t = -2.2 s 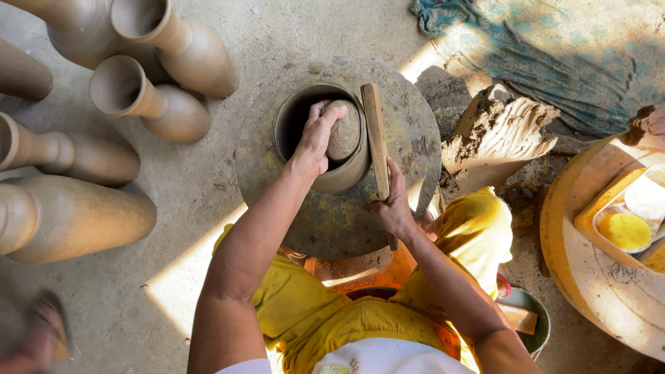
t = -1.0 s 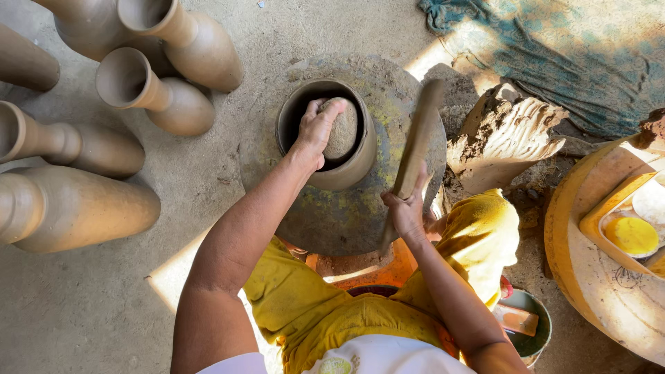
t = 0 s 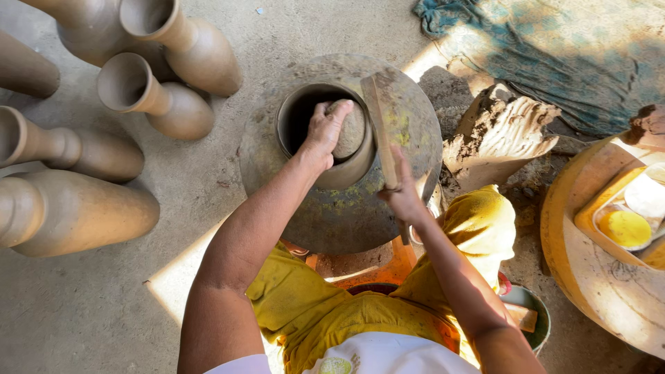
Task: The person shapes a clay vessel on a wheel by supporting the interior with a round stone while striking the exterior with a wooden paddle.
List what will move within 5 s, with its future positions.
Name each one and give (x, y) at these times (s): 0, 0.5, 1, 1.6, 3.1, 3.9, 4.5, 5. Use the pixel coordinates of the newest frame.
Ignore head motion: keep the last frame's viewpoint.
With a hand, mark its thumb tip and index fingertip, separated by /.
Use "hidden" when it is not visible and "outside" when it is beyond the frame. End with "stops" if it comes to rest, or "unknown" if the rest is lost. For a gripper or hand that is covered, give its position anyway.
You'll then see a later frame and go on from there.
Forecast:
wooden paddle: (384, 151) (391, 149) (406, 150) (379, 150) (422, 141) (382, 152) (389, 156) (408, 150)
right hand: (387, 188)/(397, 146) (383, 194)/(395, 149) (390, 186)/(416, 138) (372, 196)/(385, 140) (396, 185)/(417, 143) (380, 199)/(402, 148) (392, 194)/(397, 145) (389, 194)/(408, 148)

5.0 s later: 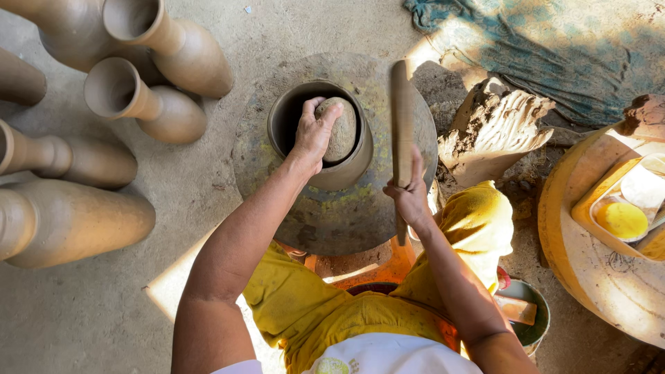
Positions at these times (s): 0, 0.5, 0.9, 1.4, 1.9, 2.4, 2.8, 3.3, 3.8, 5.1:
wooden paddle: (401, 145) (407, 139) (408, 145) (374, 149) (383, 158) (409, 146) (379, 144) (410, 146) (380, 156) (398, 153)
right hand: (385, 191)/(402, 144) (389, 182)/(411, 137) (382, 194)/(402, 157) (374, 193)/(384, 143) (379, 205)/(389, 161) (380, 193)/(406, 148) (378, 188)/(387, 138) (387, 188)/(410, 140) (381, 197)/(386, 151) (381, 196)/(398, 160)

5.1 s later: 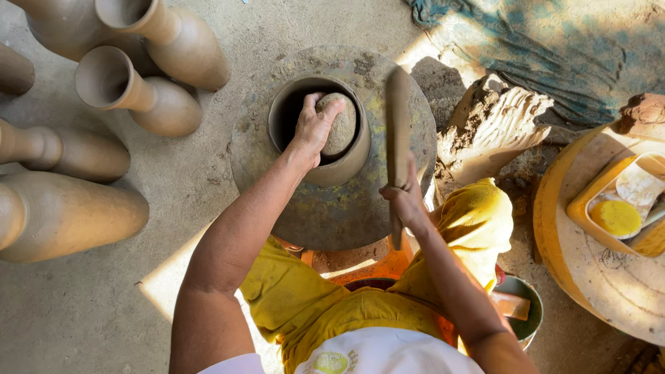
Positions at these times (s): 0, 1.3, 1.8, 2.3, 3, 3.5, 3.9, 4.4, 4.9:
wooden paddle: (398, 149) (401, 156) (385, 147) (403, 156) (389, 160) (387, 134) (398, 150) (406, 141) (378, 151)
right hand: (381, 192)/(398, 155) (383, 198)/(398, 160) (381, 189)/(392, 143) (384, 192)/(406, 149) (384, 195)/(402, 153) (389, 182)/(395, 134) (377, 196)/(394, 153) (388, 189)/(404, 147) (378, 193)/(390, 144)

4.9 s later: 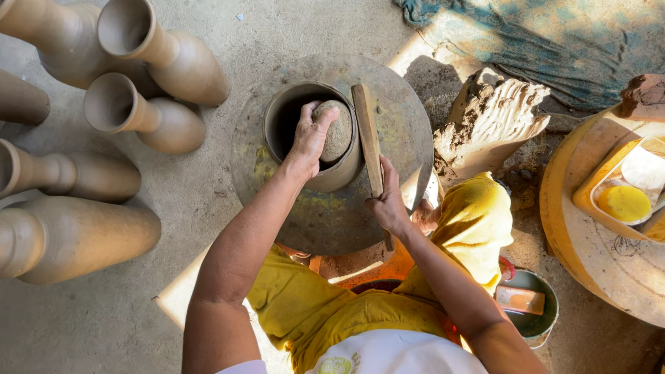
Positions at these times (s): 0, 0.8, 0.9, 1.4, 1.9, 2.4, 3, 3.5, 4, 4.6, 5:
round stone: (334, 131) (332, 128) (330, 132) (334, 132) (328, 134) (330, 134) (329, 128) (331, 133) (314, 125) (174, 245) (234, 300)
wooden paddle: (370, 156) (374, 162) (378, 162) (389, 156) (402, 154) (375, 151) (394, 143) (373, 153) (397, 153) (378, 189) (374, 183)
left hand: (334, 110)/(326, 103) (334, 112)/(325, 104) (334, 110)/(325, 104) (336, 113)/(328, 106) (337, 110)/(327, 105) (339, 115)/(329, 104) (336, 109)/(324, 100) (338, 115)/(329, 106) (320, 106)/(308, 90) (136, 254)/(140, 221) (218, 289)/(211, 299)
right hand: (374, 197)/(380, 148) (377, 204)/(393, 160) (378, 205)/(384, 162) (374, 201)/(393, 155) (385, 195)/(398, 149) (376, 198)/(386, 151) (381, 193)/(393, 148) (381, 195)/(387, 150) (375, 197)/(395, 155) (362, 219)/(388, 182) (366, 217)/(386, 179)

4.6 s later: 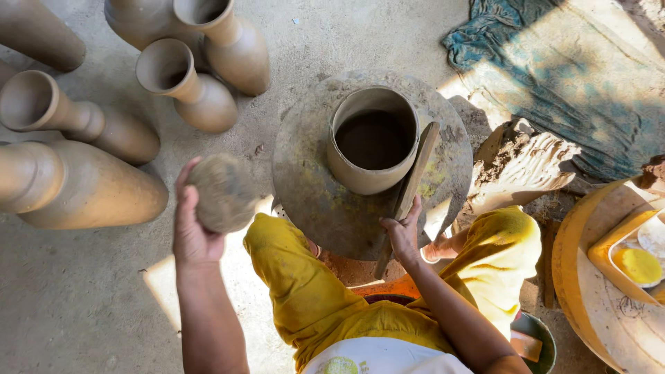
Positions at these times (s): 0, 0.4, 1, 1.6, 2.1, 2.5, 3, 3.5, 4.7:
round stone: (222, 193) (227, 276) hidden hidden hidden hidden hidden hidden hidden
wooden paddle: (409, 192) (408, 186) (402, 206) (416, 220) (536, 137) outside (612, 328) stops
wide-mouthed clay vessel: (373, 140) (373, 140) (373, 140) (373, 140) (373, 140) (373, 140) (358, 126) (350, 120) (354, 121)
left hand: (191, 190)/(192, 162) (215, 261)/(203, 270) (237, 281)/(226, 292) (227, 268)/(216, 277) (219, 231)/(204, 234) (253, 164)/(239, 146) (312, 125)/(301, 103) (313, 102)/(307, 83) (335, 88)/(342, 59)
right hand: (384, 220)/(415, 189) (388, 218)/(413, 187) (392, 203)/(408, 183) (409, 213)/(423, 194) (494, 190)/(537, 154) (638, 262)/outside (567, 181)/(598, 165) (371, 98)/(380, 72) (361, 92)/(352, 67)

